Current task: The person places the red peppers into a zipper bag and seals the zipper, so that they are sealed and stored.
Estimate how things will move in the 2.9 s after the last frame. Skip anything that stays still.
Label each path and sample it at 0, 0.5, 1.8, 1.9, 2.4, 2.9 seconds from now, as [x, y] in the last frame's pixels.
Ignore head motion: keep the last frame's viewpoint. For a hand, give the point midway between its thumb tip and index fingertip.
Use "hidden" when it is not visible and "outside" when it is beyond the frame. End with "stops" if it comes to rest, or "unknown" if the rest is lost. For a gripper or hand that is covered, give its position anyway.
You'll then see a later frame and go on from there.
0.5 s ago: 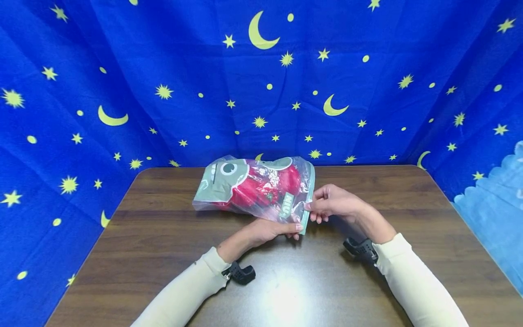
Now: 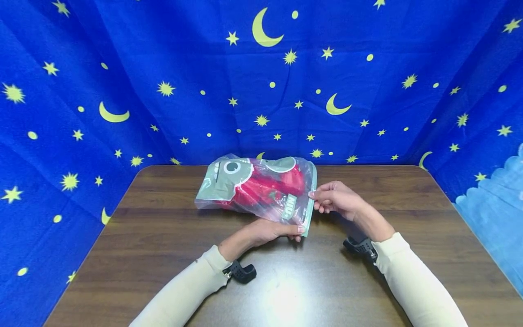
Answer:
clear printed zipper bag with red peppers: [258, 188] [259, 189] [268, 187] [268, 187] [269, 185] [272, 183]
left hand: [301, 233] [301, 236] [305, 234] [305, 233] [313, 229] [321, 223]
right hand: [310, 199] [308, 187] [319, 163] [320, 162] [317, 165] [318, 176]

